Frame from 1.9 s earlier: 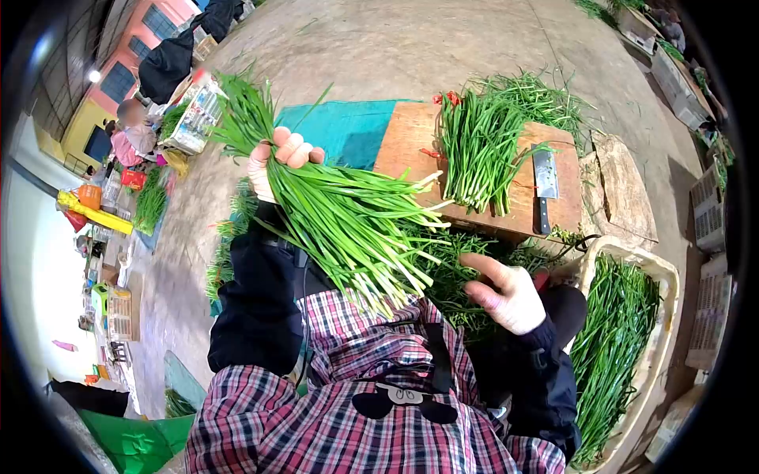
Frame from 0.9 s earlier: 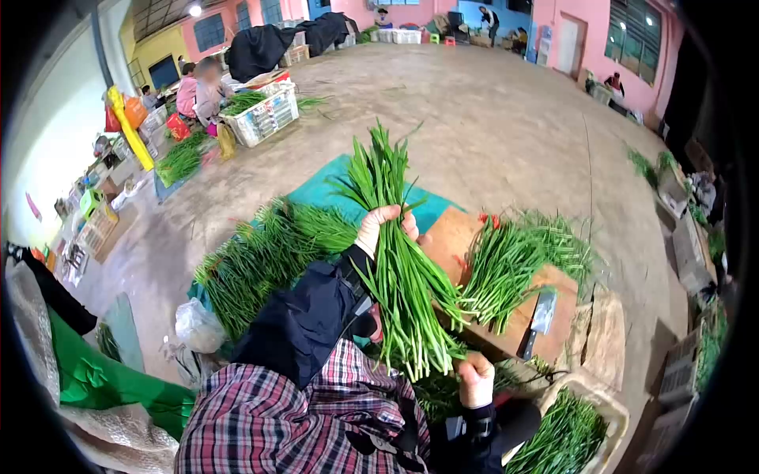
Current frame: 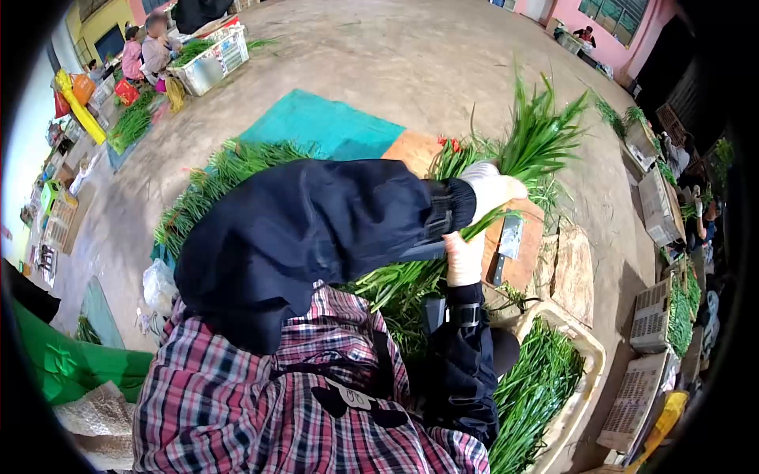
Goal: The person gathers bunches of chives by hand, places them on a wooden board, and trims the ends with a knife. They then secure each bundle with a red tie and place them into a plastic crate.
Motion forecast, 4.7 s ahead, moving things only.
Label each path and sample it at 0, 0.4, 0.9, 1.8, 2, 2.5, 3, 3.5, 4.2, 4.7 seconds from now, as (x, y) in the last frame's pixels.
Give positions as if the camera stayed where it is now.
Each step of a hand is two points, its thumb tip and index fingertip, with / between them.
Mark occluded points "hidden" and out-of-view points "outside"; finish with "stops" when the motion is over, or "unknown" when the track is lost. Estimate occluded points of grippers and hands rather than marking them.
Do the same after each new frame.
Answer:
bunch of green chives: (480, 219) (486, 256) (510, 240) (469, 181) (471, 180) (474, 179) hidden hidden hidden hidden
left hand: (519, 192)/(514, 185) (496, 159)/(488, 158) (481, 292)/(478, 254) (463, 199)/(449, 198) (462, 199)/(443, 196) (459, 220)/(445, 201) (454, 202)/(439, 196) (518, 264)/(529, 241) (513, 437)/(515, 433) (505, 438)/(494, 442)
right hand: (440, 229)/(470, 203) (505, 252)/(485, 235) (517, 236)/(504, 236) (483, 184)/(495, 187) (469, 214)/(484, 207) (458, 225)/(471, 213) (481, 248)/(488, 235) outside outside outside

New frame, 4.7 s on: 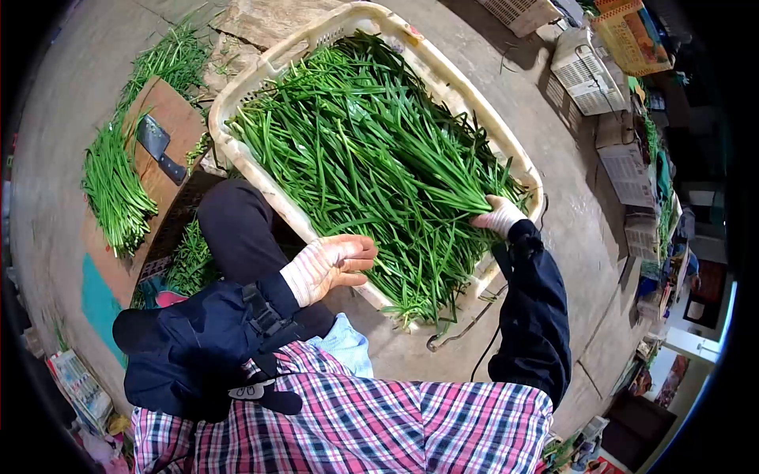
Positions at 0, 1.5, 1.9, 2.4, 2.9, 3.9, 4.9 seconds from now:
bunch of green chives: (439, 172) (281, 227) (177, 150) (185, 162) (214, 183) (313, 226) (95, 243)
left hand: (355, 244)/(371, 243) (263, 243)/(315, 248) (166, 153)/(193, 156) (180, 181)/(207, 174) (215, 198)/(242, 192) (324, 260)/(348, 265) (163, 309)/(170, 304)
right hand: (475, 223)/(478, 205) (413, 268)/(430, 234) (416, 200)/(420, 193) (339, 150)/(352, 136) (432, 78)/(433, 72) (351, 315)/(330, 288) (100, 278)/(102, 259)

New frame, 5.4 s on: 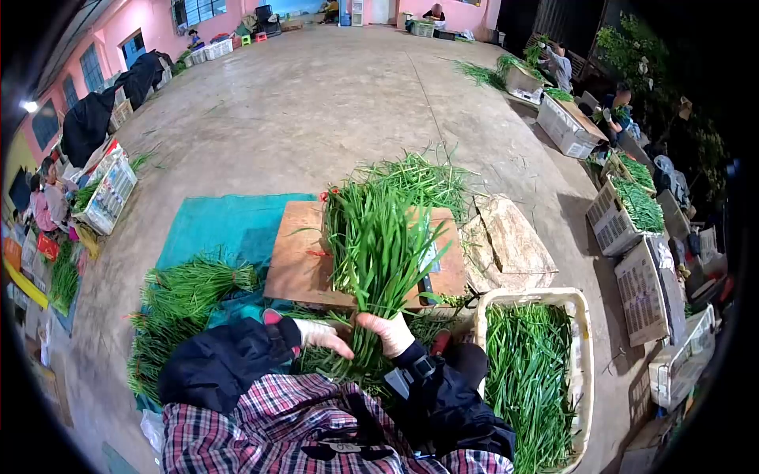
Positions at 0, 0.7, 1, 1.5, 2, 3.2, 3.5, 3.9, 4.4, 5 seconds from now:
bunch of green chives: (382, 278) (408, 215) (418, 229) (335, 262) (223, 303) (234, 299) (247, 299) (246, 293) (244, 301) (256, 317)
left hand: (341, 353)/(362, 349) (420, 245)/(428, 221) (424, 249)/(430, 238) (352, 262)/(361, 250) (184, 259)/(198, 265) (175, 255)/(184, 263) (181, 262)/(191, 271) (174, 268)/(186, 275) (178, 253)/(188, 262) (188, 263)/(195, 273)
right hand: (361, 319)/(361, 302) (399, 252)/(390, 235) (416, 242)/(407, 231) (341, 323)/(334, 288) (355, 354)/(358, 364) (372, 383)/(374, 368) (308, 351)/(301, 333) (333, 385)/(332, 384) (309, 320)/(299, 317) (304, 333)/(299, 322)

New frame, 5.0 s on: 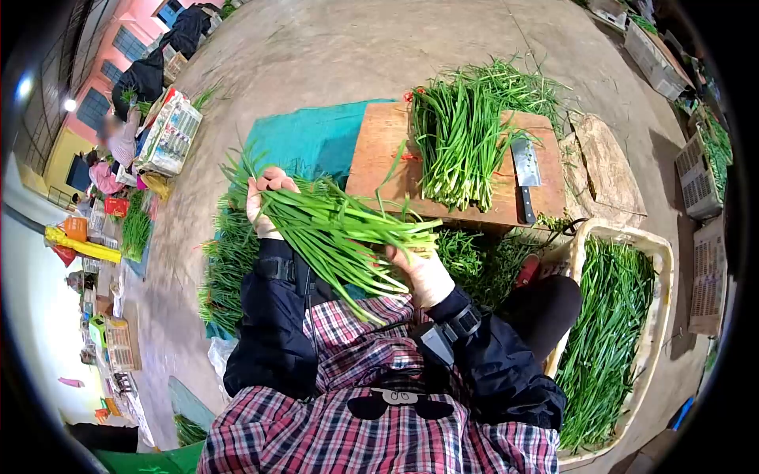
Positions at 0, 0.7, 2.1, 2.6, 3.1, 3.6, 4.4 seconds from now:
bunch of green chives: (332, 231) (326, 222) (314, 229) (306, 227) (299, 235) (325, 254) (310, 227)
left hand: (250, 177)/(259, 187) (245, 170)/(251, 176) (235, 158)/(244, 171) (232, 157)/(245, 178) (205, 171)/(222, 194) (229, 157)/(240, 187) (225, 160)/(237, 177)
right hand: (390, 251)/(383, 236) (452, 277)/(453, 248) (420, 309)/(418, 301) (398, 272)/(398, 263) (457, 294)/(449, 289) (400, 252)/(384, 226) (434, 271)/(433, 267)

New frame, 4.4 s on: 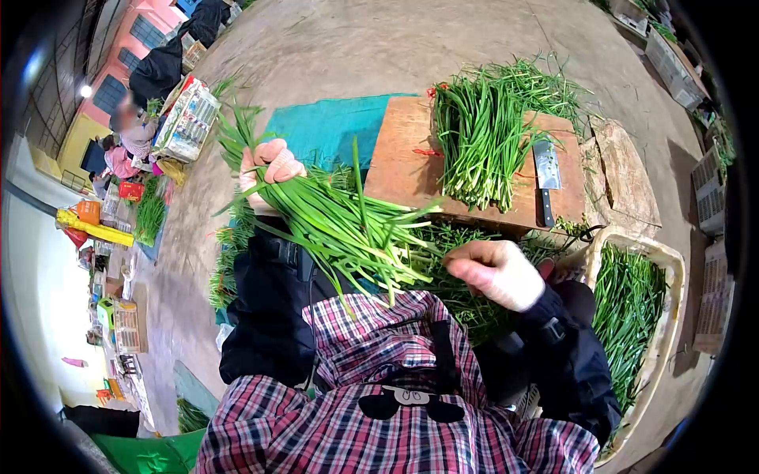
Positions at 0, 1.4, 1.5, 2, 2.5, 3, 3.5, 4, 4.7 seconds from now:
bunch of green chives: (330, 219) (314, 209) (311, 205) (315, 200) (324, 198) (319, 199) (339, 202) (361, 199) (351, 200)
single chive stalk: hidden (452, 313) (465, 290) (508, 38) (503, 133) hidden hidden hidden hidden
left hand: (244, 147)/(256, 165) (250, 142)/(257, 155) (247, 140)/(255, 153) (256, 142)/(267, 153) (264, 139)/(270, 150) (257, 133)/(263, 144) (263, 142)/(271, 147) (276, 163)/(280, 166) (276, 175)/(283, 177)
right hand: (455, 270)/(453, 266) (507, 307)/(514, 303) (512, 288)/(520, 286) (558, 100)/(555, 105) (495, 178)/(503, 170) (461, 229)/(469, 228) (423, 274)/(428, 217) (481, 220)/(475, 210) (423, 250)/(425, 242)

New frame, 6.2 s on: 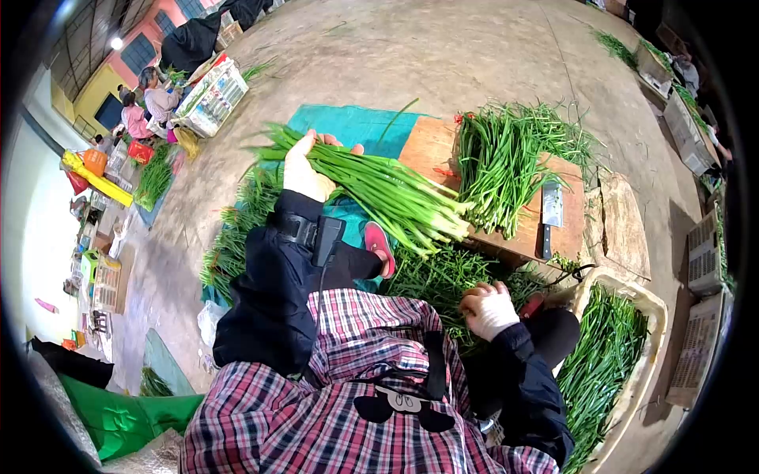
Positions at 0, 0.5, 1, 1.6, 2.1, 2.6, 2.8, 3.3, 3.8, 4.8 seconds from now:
bunch of green chives: (370, 187) (375, 177) (407, 163) (527, 207) (554, 158) (502, 149) (498, 150) hidden hidden hidden
cleaver with black handle: (550, 214) (550, 214) (550, 214) (550, 214) (550, 214) (550, 214) (550, 214) (550, 214) (562, 201) (564, 193)
left hand: (311, 130)/(327, 138) (359, 94)/(362, 112) (430, 96)/(435, 112) (537, 135)/(534, 133) (475, 164)/(476, 140) (501, 184)/(510, 157) (501, 187)/(511, 166) (496, 191)/(511, 176) (501, 189)/(515, 174) (521, 211)/(513, 205)
right hand: (468, 307)/(463, 299) (463, 228)/(498, 180) (463, 225)/(453, 190) (524, 211)/(506, 205) (550, 150)/(542, 152) (510, 145)/(517, 149) (527, 147)/(532, 151) (549, 195)/(560, 185) (551, 229)/(563, 208) (531, 209)/(534, 204)

